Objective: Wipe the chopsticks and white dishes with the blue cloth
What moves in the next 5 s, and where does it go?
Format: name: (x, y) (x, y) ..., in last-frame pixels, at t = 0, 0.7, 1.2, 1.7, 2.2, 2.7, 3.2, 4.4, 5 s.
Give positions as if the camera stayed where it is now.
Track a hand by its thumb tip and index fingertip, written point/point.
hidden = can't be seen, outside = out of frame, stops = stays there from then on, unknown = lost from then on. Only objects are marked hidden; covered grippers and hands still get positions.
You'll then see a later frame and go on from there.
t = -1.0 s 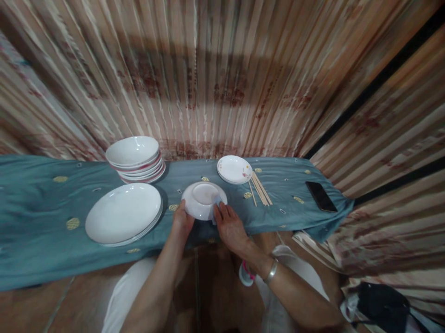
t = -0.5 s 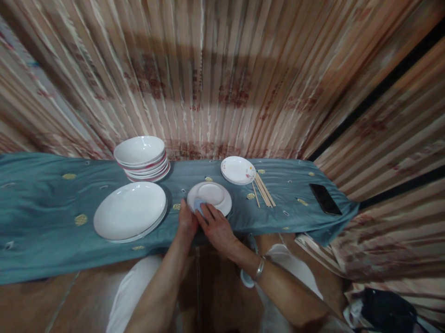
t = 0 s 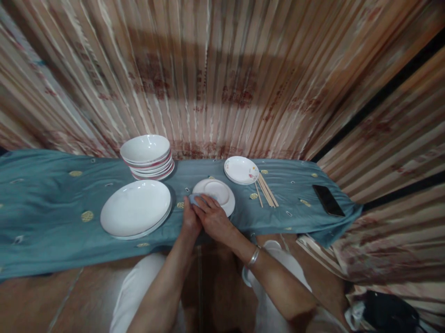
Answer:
light blue cloth: (195, 199) (189, 190) (198, 184) (221, 184) (229, 191) (229, 200) (211, 208) (218, 195) (212, 208)
left hand: (187, 198)/(200, 197) (190, 198)/(198, 190) (198, 196)/(202, 191) (196, 197)/(200, 192) stops
right hand: (197, 215)/(191, 206) (192, 201)/(189, 199) (200, 183)/(200, 187) (222, 183)/(218, 183) (228, 195)/(225, 189) (220, 215)/(226, 200) (209, 220)/(209, 204) (218, 202)/(217, 192) (217, 220)/(210, 206)

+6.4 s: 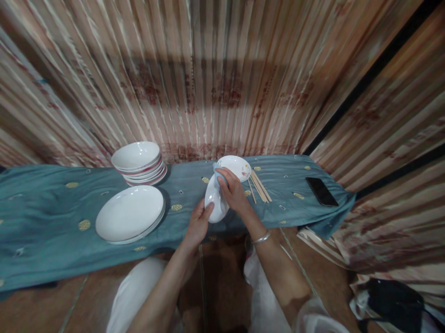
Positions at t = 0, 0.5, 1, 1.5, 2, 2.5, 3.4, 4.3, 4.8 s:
white shallow dish: (217, 197) (215, 196) (200, 197) (197, 199) (197, 198) (200, 196) (210, 204) (199, 197) (208, 207)
light blue cloth: (217, 170) (231, 187) (225, 198) (218, 200) (200, 204) (191, 201) (219, 193) (229, 197) (224, 194)
left hand: (214, 203)/(216, 196) (208, 201)/(210, 194) (185, 198)/(186, 189) (181, 199)/(183, 192) (174, 194)/(188, 186) (177, 193)/(192, 191) (203, 201)/(203, 197) (205, 213)/(211, 204) (217, 231)/(225, 220)
right hand: (220, 179)/(215, 171) (231, 180)/(226, 182) (224, 190)/(220, 189) (217, 211)/(216, 197) (205, 217)/(198, 200) (196, 216)/(185, 204) (221, 195)/(218, 187) (230, 187)/(226, 188) (225, 199)/(221, 188)

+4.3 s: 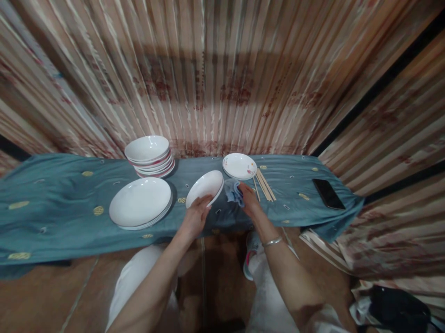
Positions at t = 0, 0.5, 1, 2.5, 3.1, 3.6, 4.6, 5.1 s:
white shallow dish: (205, 191) (212, 201) (213, 201) hidden (215, 202) stops
light blue cloth: (234, 192) (228, 190) (222, 200) (200, 213) (218, 215) (223, 203) (209, 187) (196, 194)
left hand: (210, 207)/(215, 199) (220, 224)/(228, 214) (197, 208)/(192, 195) unknown
right hand: (235, 183)/(231, 184) (230, 194)/(226, 184) (226, 200)/(221, 198) (204, 217)/(196, 215) (225, 215)/(221, 218) (229, 203)/(227, 206) (212, 192)/(209, 186) (201, 202)/(194, 198)

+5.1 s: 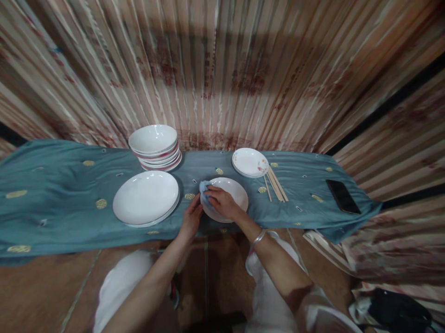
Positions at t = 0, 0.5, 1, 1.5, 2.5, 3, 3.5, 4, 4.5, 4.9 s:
light blue cloth: (204, 191) (207, 204) (226, 209) (226, 195) (201, 189) (220, 180) (244, 194) (234, 212) (209, 210) (204, 196)
left hand: (204, 204)/(203, 193) (199, 199)/(203, 193) (202, 200)/(203, 194) (204, 202)/(203, 194) (204, 204)/(202, 193) (204, 204)/(203, 193) (204, 204)/(203, 192) (205, 203)/(204, 191) (197, 198)/(203, 193) (195, 198)/(201, 193)
right hand: (209, 199)/(201, 194) (212, 214)/(209, 215) (234, 212)/(229, 214) (233, 200)/(229, 201) (209, 202)/(198, 190) (223, 185)/(219, 177) (248, 201)/(243, 197) (237, 224)/(231, 212) (211, 223)/(205, 211) (202, 210)/(197, 200)

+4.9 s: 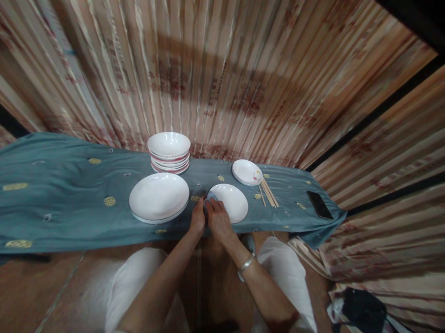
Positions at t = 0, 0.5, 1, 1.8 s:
light blue cloth: (211, 198) (215, 187) (234, 192) (246, 216)
left hand: (203, 199)/(207, 195) (210, 204)/(206, 195) stops
right hand: (209, 210)/(204, 202) (215, 192)/(213, 191) (237, 191)/(235, 191) (251, 216)/(245, 213)

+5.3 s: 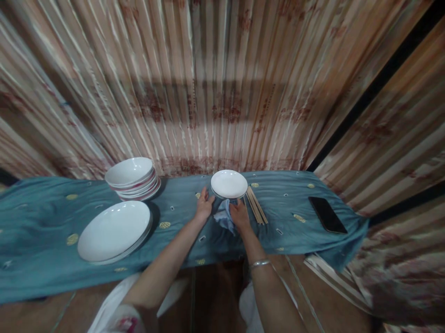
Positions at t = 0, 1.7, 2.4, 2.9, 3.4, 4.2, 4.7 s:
light blue cloth: hidden (152, 261) (151, 261) (149, 259) (152, 258) (198, 245) (214, 249)
white shallow dish: (114, 230) (118, 231) (118, 232) (116, 230) (120, 236) (165, 220) (190, 226)
left hand: (215, 196)/(207, 187) (100, 229)/(95, 223) (104, 231)/(98, 223) (126, 236)/(135, 230) (143, 250)/(156, 235) (172, 245)/(172, 221) (173, 230)/(167, 220)

